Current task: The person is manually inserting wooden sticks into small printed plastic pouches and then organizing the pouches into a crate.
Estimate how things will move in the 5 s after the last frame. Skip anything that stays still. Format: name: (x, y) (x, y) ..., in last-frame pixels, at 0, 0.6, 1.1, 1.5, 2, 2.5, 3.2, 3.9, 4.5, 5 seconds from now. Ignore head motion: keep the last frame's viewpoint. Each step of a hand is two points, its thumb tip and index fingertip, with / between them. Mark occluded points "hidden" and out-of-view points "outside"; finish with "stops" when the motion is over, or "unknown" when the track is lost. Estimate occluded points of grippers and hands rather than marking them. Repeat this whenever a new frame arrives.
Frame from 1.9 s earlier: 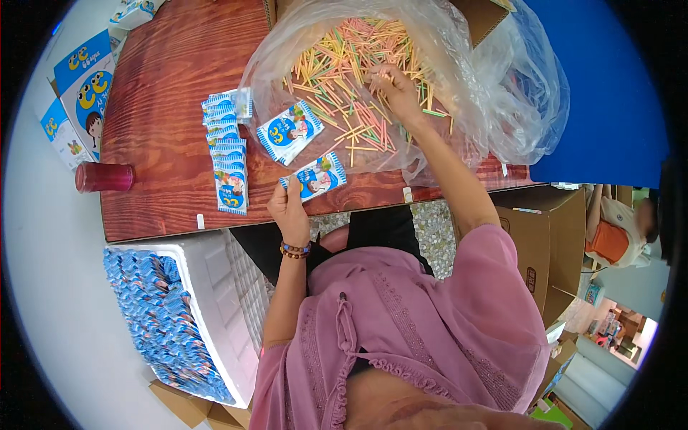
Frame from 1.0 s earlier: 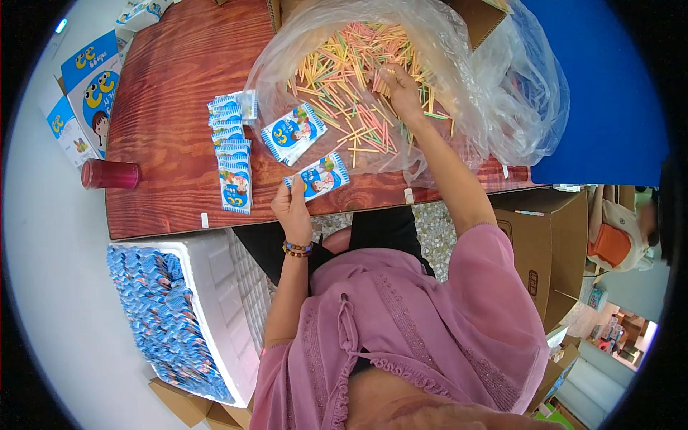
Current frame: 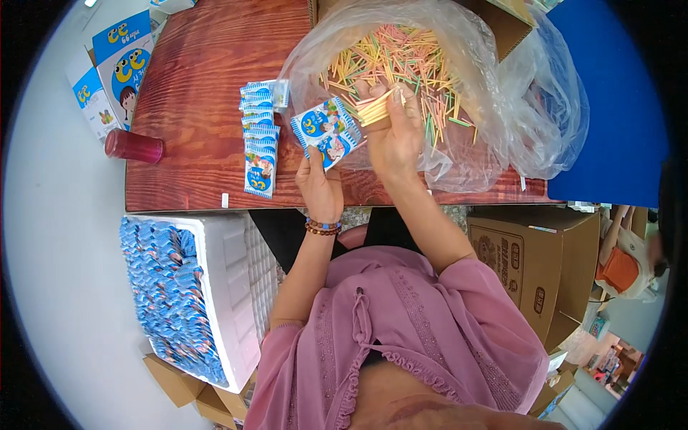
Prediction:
blue printed plastic pouch: (334, 147) (327, 150) (324, 149) (304, 141) (281, 155) (261, 177) stops
blue printed plastic pouch: (320, 121) (320, 121) (320, 121) (320, 121) (320, 121) (320, 121) (324, 112) (323, 141) (324, 149) (334, 147)
bunch of colored sticks: (376, 109) (366, 127) (343, 129) hidden hidden hidden hidden hidden hidden hidden
left hand: (311, 150)/(323, 142) (299, 153)/(314, 148) (303, 149)/(316, 142) (288, 147)/(298, 132) (280, 161)/(275, 147) (278, 189)/(255, 183) (274, 183)/(249, 175) (314, 144)/(314, 138) (307, 150)/(310, 145) (313, 149)/(323, 146)
right hand: (394, 94)/(389, 85) (384, 118)/(381, 111) (356, 122)/(344, 111) (336, 129)/(325, 111) (296, 148)/(295, 141) (270, 159)/(279, 158) (339, 92)/(337, 89) (342, 133)/(341, 132) (348, 141)/(351, 146) (351, 171)/(340, 156)

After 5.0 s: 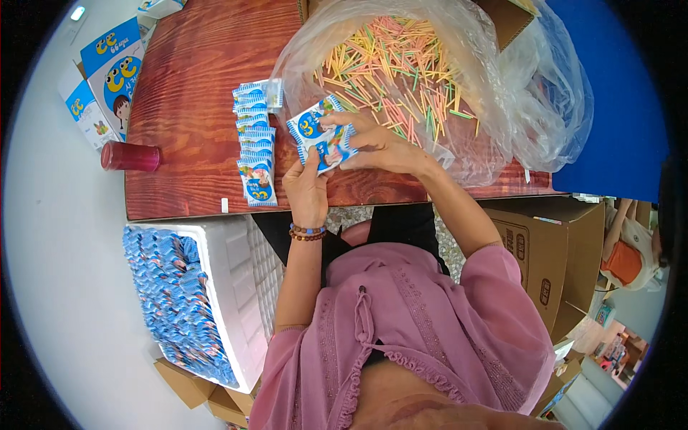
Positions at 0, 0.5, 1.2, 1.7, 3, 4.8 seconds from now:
blue printed plastic pouch: (330, 148) (334, 164) (336, 175) (336, 174) (325, 145) (291, 168)
bunch of colored sticks: hidden hidden hidden (424, 31) (371, 115) (311, 146)
left hand: (309, 150)/(319, 147) (312, 167)/(324, 168) (318, 180)/(324, 176) (318, 179)/(322, 173) (306, 150)/(319, 147) (283, 170)/(293, 160)
right hand: (348, 172)/(336, 157) (379, 120)/(372, 120) (434, 22)/(437, 21) (425, 27)/(429, 25) (379, 106)/(368, 98) (326, 134)/(317, 126)

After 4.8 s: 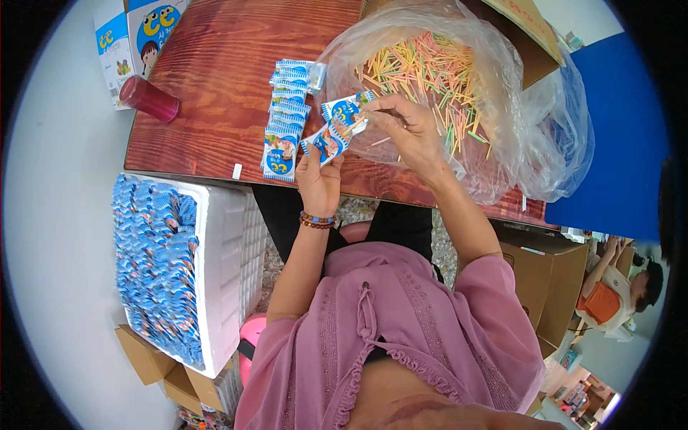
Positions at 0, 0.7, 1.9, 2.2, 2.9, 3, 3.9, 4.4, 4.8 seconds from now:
blue printed plastic pouch: (281, 155) (281, 155) (292, 143) (290, 146) hidden hidden hidden hidden hidden
batch of overlapping blue pouches: (287, 116) (287, 116) (293, 114) (291, 121) (212, 229) (191, 276) (162, 333) (159, 324) (159, 329)
left hand: (310, 147)/(322, 140) (307, 145)/(316, 134) (305, 150)/(260, 134) (305, 147)/(262, 133) (236, 238)/(196, 239) (218, 279)/(180, 283) (175, 335)/(157, 341) (172, 329)/(154, 331) (169, 333)/(158, 336)
right hand: (371, 119)/(364, 109) (348, 132)/(342, 121) (292, 80)/(297, 67) (284, 97)/(289, 88) (198, 208)/(200, 203) (174, 262)/(171, 257) (153, 327)/(152, 318) (156, 314)/(154, 306) (155, 312)/(154, 305)

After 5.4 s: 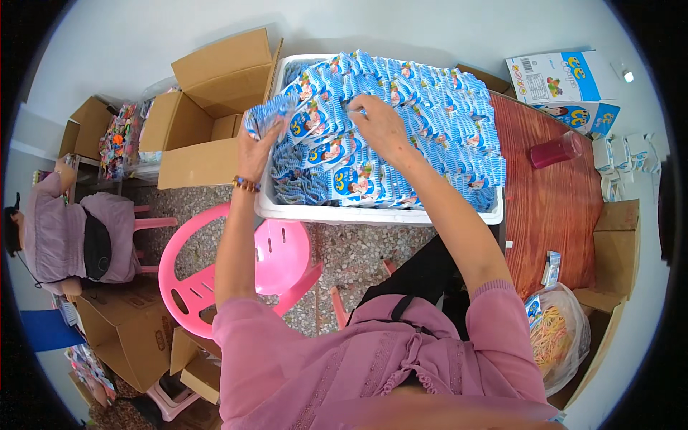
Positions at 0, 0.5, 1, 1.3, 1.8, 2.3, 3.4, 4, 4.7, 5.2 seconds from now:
batch of overlapping blue pouches: (271, 114) (328, 145) (309, 149) (303, 145) (312, 138) (312, 138) hidden hidden hidden hidden
left hand: (284, 128)/(276, 117) (332, 173)/(310, 121) (302, 172)/(290, 152) (295, 164)/(296, 149) (303, 101)/(290, 84) (307, 106)/(300, 83) (320, 63)/(309, 65) (508, 323)/(512, 321) (524, 321)/(527, 315) (543, 312)/(546, 301)
right hand: (353, 114)/(355, 110) (353, 142)/(352, 131) (331, 159)/(318, 145) (318, 162)/(305, 148) (325, 165)/(308, 151) (326, 166)/(309, 150) (452, 233)/(452, 218) (531, 325)/(542, 320) (536, 318)/(539, 312) (548, 321)/(545, 319)

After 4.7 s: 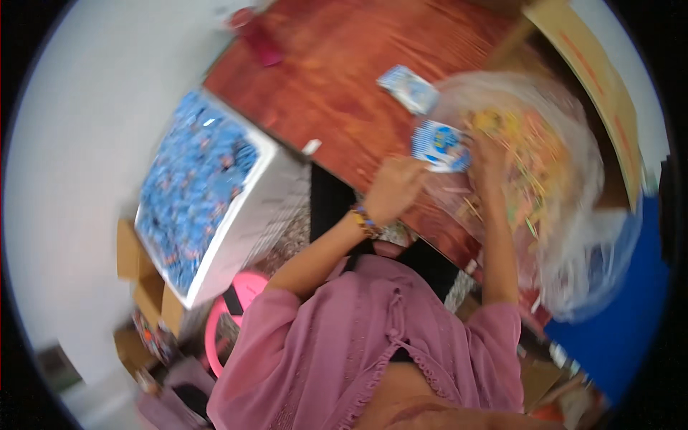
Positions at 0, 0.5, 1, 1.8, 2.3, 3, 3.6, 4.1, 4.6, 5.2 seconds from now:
blue printed plastic pouch: (443, 146) (444, 149) (431, 166) (420, 170) (416, 168) (426, 177) (414, 178) stops
left hand: (427, 177)/(428, 167) (439, 143)/(434, 128) (428, 158)/(430, 154) (422, 164)/(422, 162) (402, 156)/(411, 161) (415, 163)/(422, 168) (402, 165)/(409, 169) stops
right hand: (470, 144)/(466, 135) (469, 139)/(466, 140) (453, 170)/(450, 169) (445, 174)/(443, 175) (454, 184)/(452, 176) (472, 203)/(466, 194) (492, 191)/(502, 190) (478, 205)/(490, 197) (483, 211)/(494, 199) (508, 204)/(511, 206)

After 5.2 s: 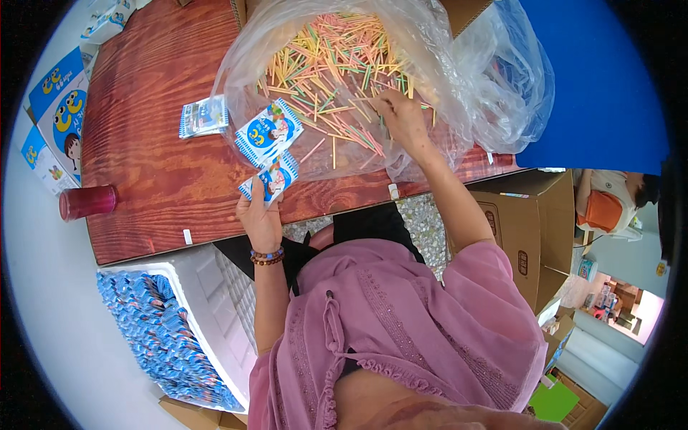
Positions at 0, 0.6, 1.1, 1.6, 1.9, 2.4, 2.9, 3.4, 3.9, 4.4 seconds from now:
blue printed plastic pouch: (271, 178) (272, 180) (272, 180) (274, 177) (271, 180) (271, 181) (275, 160) (288, 147) (262, 151) (235, 148)
bunch of colored sticks: (383, 101) (391, 88) (385, 87) (398, 84) (381, 80) (358, 98) (373, 78) (330, 105) (273, 135) (234, 130)
left hand: (254, 182)/(262, 176) (255, 184)/(262, 176) (256, 183)/(262, 175) (258, 181)/(264, 173) (255, 183)/(262, 177) (254, 182)/(260, 175) (255, 164)/(267, 161) (262, 152)/(276, 143) (248, 156)/(256, 141) (212, 166)/(225, 136)
right hand: (373, 109)/(378, 107) (386, 94)/(399, 80) (378, 98)/(390, 89) (395, 94)/(395, 89) (370, 86)/(363, 85) (350, 102)/(343, 98) (378, 67)/(358, 64) (337, 93)/(322, 86) (280, 141)/(261, 113) (250, 144)/(241, 136)

